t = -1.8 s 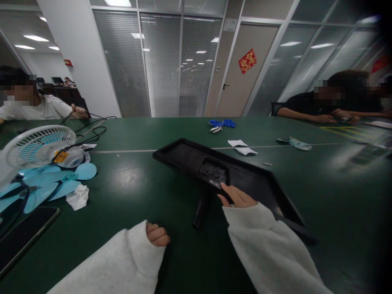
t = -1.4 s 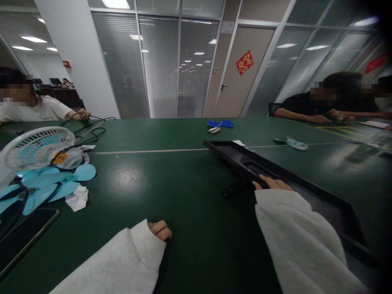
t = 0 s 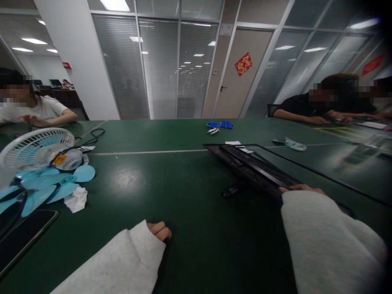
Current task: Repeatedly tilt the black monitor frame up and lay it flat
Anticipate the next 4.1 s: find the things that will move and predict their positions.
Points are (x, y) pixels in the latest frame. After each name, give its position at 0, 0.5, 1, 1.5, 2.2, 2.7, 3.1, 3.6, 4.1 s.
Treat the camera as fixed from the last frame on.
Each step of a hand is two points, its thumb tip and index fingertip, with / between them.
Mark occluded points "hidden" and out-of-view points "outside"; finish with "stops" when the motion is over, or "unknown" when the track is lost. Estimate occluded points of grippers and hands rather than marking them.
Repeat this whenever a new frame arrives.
black monitor back shell with stand neck: hidden (265, 176) (264, 177) (258, 174) (227, 176) (186, 184) (179, 192) (178, 194) (175, 191)
black LG monitor bezel frame: hidden (267, 176) (263, 175) (252, 170) (216, 176) (190, 187) (183, 197) (182, 203) (180, 201)
left hand: (164, 231)/(166, 238) (165, 232)/(165, 239) (165, 231)/(165, 239) (165, 234)/(166, 240) (162, 232)/(162, 242) (157, 242)/(170, 237) (167, 250)/(178, 238) (167, 245)/(180, 233) (166, 239)/(178, 227)

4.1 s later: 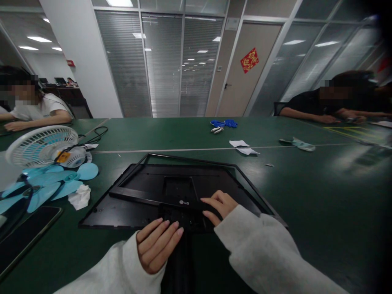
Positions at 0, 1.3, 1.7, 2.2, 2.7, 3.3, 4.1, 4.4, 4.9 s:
black LG monitor bezel frame: (184, 203) (195, 206) (198, 203) (194, 206) (193, 205) (184, 210) (182, 214) (182, 216) (181, 218)
left hand: (170, 244)/(182, 232) (163, 235)/(177, 222) (163, 234)/(176, 221) (162, 234)/(176, 220) (163, 233)/(175, 219) (162, 233)/(173, 218) (163, 230)/(176, 221) stops
right hand: (207, 209)/(202, 199) (223, 213)/(214, 201) (226, 210)/(215, 197) (221, 217)/(209, 199) (221, 207)/(209, 199) (212, 208)/(199, 205) (207, 216)/(197, 208) (209, 220)/(196, 209) (205, 234)/(187, 211)

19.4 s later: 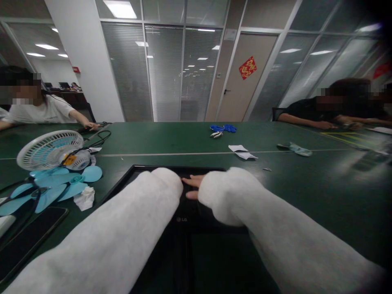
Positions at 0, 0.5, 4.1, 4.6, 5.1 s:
black monitor back shell with stand neck: (182, 197) (179, 197) (266, 180) stops
black LG monitor bezel frame: (182, 219) (181, 220) (265, 180) stops
left hand: (183, 187)/(180, 180) (179, 244)/(191, 225) (180, 237)/(185, 235) stops
right hand: (187, 195)/(184, 179) (200, 228)/(192, 211) (280, 192)/(289, 194) (263, 195)/(271, 190) (270, 200)/(272, 190)

